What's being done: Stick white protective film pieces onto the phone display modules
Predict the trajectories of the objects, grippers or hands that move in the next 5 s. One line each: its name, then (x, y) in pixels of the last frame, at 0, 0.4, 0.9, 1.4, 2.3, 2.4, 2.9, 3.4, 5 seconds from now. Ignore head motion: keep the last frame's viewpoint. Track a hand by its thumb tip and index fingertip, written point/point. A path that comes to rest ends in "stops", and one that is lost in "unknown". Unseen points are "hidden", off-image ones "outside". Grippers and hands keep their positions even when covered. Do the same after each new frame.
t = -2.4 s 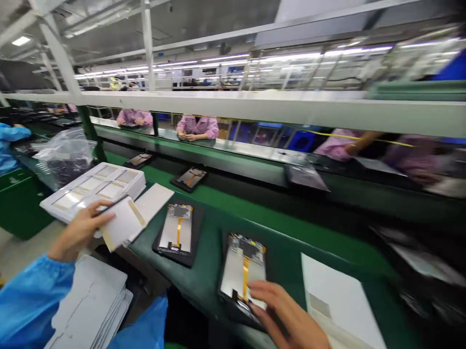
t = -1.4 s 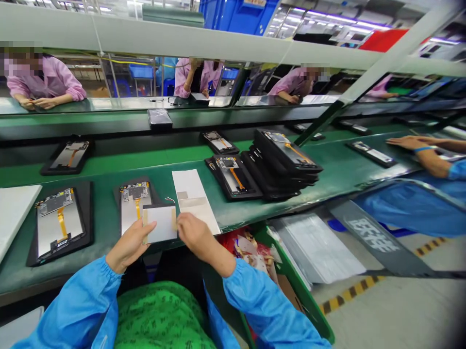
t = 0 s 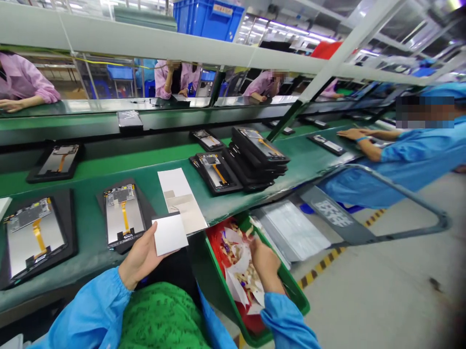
phone display module on black foam pad: (122, 215) (122, 215) (122, 215) (122, 215) (122, 215) (122, 215) (122, 215) (122, 215) (134, 175)
white square piece with dark edge: (170, 234) (175, 229) (88, 244) (102, 218) (120, 209) (120, 210) (119, 210) (120, 210) (134, 175)
left hand: (157, 222)/(172, 220) (169, 237)/(174, 222) (87, 245)/(84, 237) (101, 222)/(99, 217) (116, 217)/(113, 209) (116, 218)/(114, 209) (113, 221)/(112, 207) (114, 220)/(114, 205) (130, 185)/(118, 175)
right hand: (249, 241)/(249, 243) (173, 250)/(177, 220) (128, 208)/(122, 208) (131, 194)/(129, 196) (142, 225)/(133, 214) (141, 224)/(134, 215) (139, 221)/(133, 215) (141, 223)/(135, 216) (156, 184)/(155, 174)

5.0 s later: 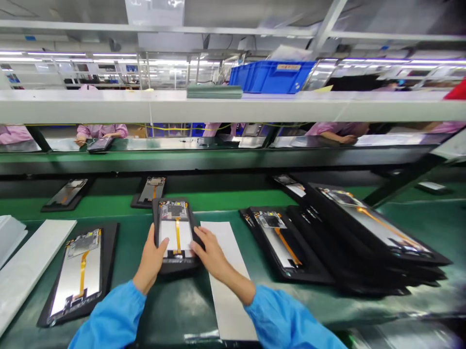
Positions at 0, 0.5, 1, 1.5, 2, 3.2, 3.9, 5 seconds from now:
phone display module on black foam pad: (175, 231) (206, 187) (210, 196) stops
phone display module on black foam pad: (152, 190) (152, 190) (163, 192) (159, 278) (155, 274) stops
white square piece with dark edge: (175, 236) (207, 189) (211, 200) stops
small grey film sticker: hidden hidden hidden (211, 261) (211, 261) (214, 256) (150, 258) (151, 256)
left hand: (168, 237)/(157, 221) (197, 188)/(194, 183) (152, 196)/(145, 192) (137, 297)/(125, 276) (206, 294)/(215, 281) (209, 298)/(215, 282) (137, 287)/(152, 271) (145, 276)/(156, 261)
right hand: (195, 242)/(195, 228) (216, 190)/(215, 186) (170, 206)/(171, 206) (188, 309)/(183, 292) (218, 258)/(215, 254) (220, 250)/(219, 251) (156, 255)/(156, 258) (156, 254)/(157, 250)

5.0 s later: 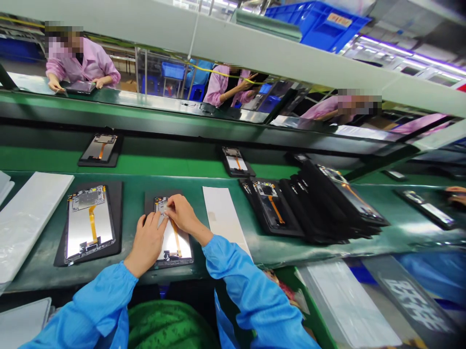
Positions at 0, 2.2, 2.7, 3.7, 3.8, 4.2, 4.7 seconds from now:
white square piece with dark edge: hidden outside (176, 257) (207, 260) (208, 260) (224, 267) (244, 298)
left hand: (159, 229)/(168, 218) outside (170, 235)/(170, 238) (199, 238)/(203, 231) (202, 239)/(205, 231) (219, 246)/(218, 238) (233, 259)/(250, 270)
right hand: (167, 211)/(168, 208) (181, 253)/(170, 241) (206, 278)/(198, 275) (210, 291)/(200, 287) (210, 291)/(203, 288) (218, 295)/(216, 299) (309, 316)/(303, 311)

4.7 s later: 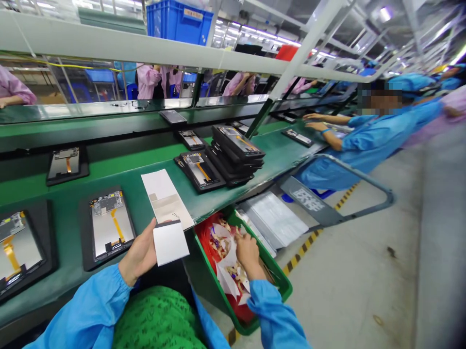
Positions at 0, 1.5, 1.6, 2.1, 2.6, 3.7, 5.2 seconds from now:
phone display module on black foam pad: (111, 223) (111, 223) (111, 223) (111, 223) (111, 223) (111, 223) (105, 201)
white square piece with dark edge: (170, 242) (91, 238) (95, 231) (105, 220) (106, 220) (107, 220) (104, 204)
left hand: (157, 218)/(174, 221) (83, 240)/(82, 229) (88, 235)/(86, 224) (105, 223)/(98, 214) (106, 224)/(97, 214) (104, 227)/(99, 214) (96, 207)/(72, 197)
right hand: (235, 236)/(233, 236) (119, 220)/(112, 210) (122, 208)/(115, 204) (122, 205)/(113, 205) (130, 234)/(122, 220) (131, 230)/(123, 223) (129, 214)/(123, 205)

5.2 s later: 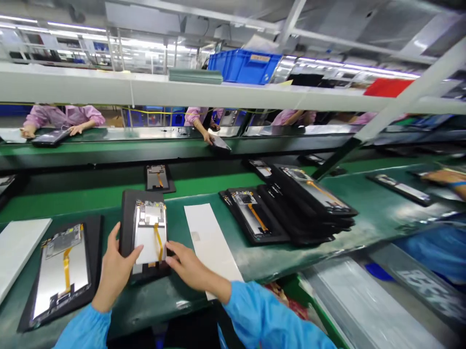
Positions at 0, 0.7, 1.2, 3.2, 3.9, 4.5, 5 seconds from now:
phone display module on black foam pad: (149, 238) (135, 182) stops
phone display module on black foam pad: (157, 177) (164, 172) (158, 224) (150, 236) (150, 236) (149, 250) (150, 265)
white square piece with dark edge: (149, 243) (136, 185) stops
left hand: (138, 240)/(119, 222) (157, 179)/(151, 176) (146, 266)/(139, 245) unknown
right hand: (168, 256)/(163, 243) (170, 184)/(178, 182) (167, 238)/(177, 219) unknown

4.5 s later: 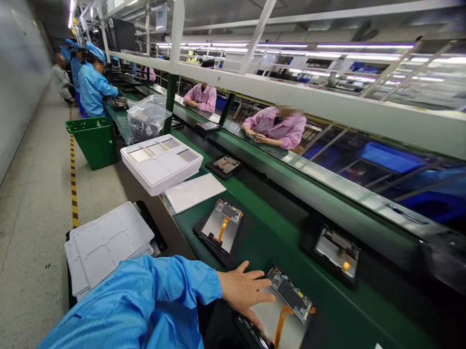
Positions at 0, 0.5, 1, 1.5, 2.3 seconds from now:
phone display module on black foam pad: (280, 312) (286, 333) (299, 332) stops
small grey film sticker: hidden outside outside (282, 295) (277, 294)
left hand: (262, 318)/(275, 300) (269, 326)/(282, 317) (279, 306)/(289, 308) (267, 290)/(279, 296) (263, 300)/(282, 308)

